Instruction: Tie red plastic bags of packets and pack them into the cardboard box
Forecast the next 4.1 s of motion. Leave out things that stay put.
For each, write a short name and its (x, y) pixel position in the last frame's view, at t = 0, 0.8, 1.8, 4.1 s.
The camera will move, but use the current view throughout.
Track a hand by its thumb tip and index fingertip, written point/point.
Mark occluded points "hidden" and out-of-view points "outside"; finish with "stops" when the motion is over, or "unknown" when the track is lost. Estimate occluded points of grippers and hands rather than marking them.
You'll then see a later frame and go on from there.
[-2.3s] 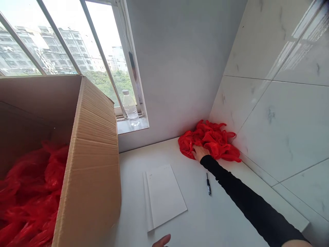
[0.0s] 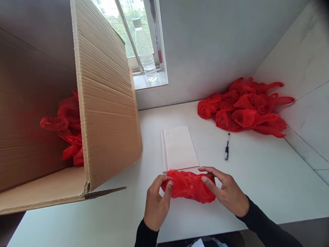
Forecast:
red plastic bag of packets: (189, 186) (181, 192) (186, 199) (183, 198)
left hand: (174, 183)/(176, 181) (155, 186)/(158, 182) (155, 198)/(158, 194) (173, 204)/(161, 212)
right hand: (203, 179)/(199, 172) (211, 179)/(207, 176) (194, 231)/(182, 230) (188, 196)/(187, 198)

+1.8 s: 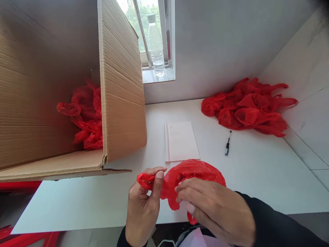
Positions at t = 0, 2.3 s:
left hand: (160, 175)/(162, 174) (175, 185)/(164, 191)
right hand: (194, 205)/(183, 204) (188, 184)/(187, 185)

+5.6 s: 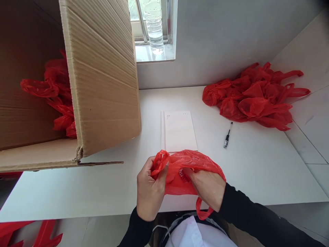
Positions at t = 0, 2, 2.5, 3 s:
red plastic bag of packets: (185, 172) hidden hidden (169, 186)

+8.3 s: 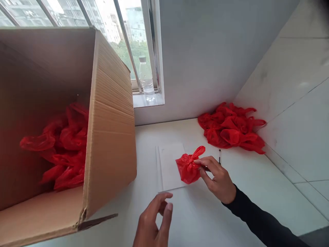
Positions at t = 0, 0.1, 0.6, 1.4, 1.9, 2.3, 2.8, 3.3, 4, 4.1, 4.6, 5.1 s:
red plastic bag of packets: (189, 167) (185, 193) (189, 198) (187, 203) (183, 223) (184, 225) (187, 210) (184, 206) (188, 205) (186, 201) (182, 200) (180, 200)
right hand: (202, 168)/(195, 162) (199, 190)/(191, 185) (204, 195)/(198, 195) (195, 203)/(189, 204) unknown

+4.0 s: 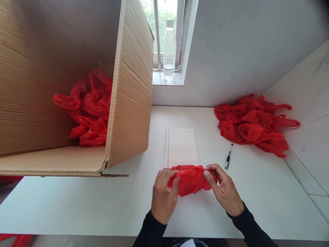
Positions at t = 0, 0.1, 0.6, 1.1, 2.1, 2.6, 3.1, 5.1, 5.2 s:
red plastic bag of packets: (190, 180) (189, 176) (186, 174) (185, 173) (182, 177) (183, 179) (190, 180) (173, 205) (178, 211)
left hand: (177, 178)/(180, 175) (168, 176)/(170, 172) (167, 177)/(166, 174) (174, 174)/(172, 175) (165, 169)/(166, 181) (167, 169)/(170, 182) (177, 177)/(180, 184) (184, 190)/(185, 199) (177, 183)/(185, 197)
right hand: (206, 172)/(205, 172) (213, 170)/(212, 170) (218, 172)/(215, 170) (200, 191)/(188, 184) (189, 179)/(186, 175) (193, 183)/(187, 174) (206, 190)/(190, 180) (190, 189)/(187, 187) (191, 184)/(188, 184)

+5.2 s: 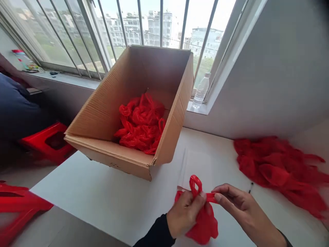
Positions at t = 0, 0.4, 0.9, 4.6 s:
red plastic bag of packets: (202, 220) (204, 201) (202, 210) hidden
left hand: (203, 192)/(208, 211) (212, 208)/(203, 204) (197, 195)/(204, 185) unknown
right hand: (217, 197)/(212, 199) (211, 200)/(202, 187) (204, 193)/(197, 194) unknown

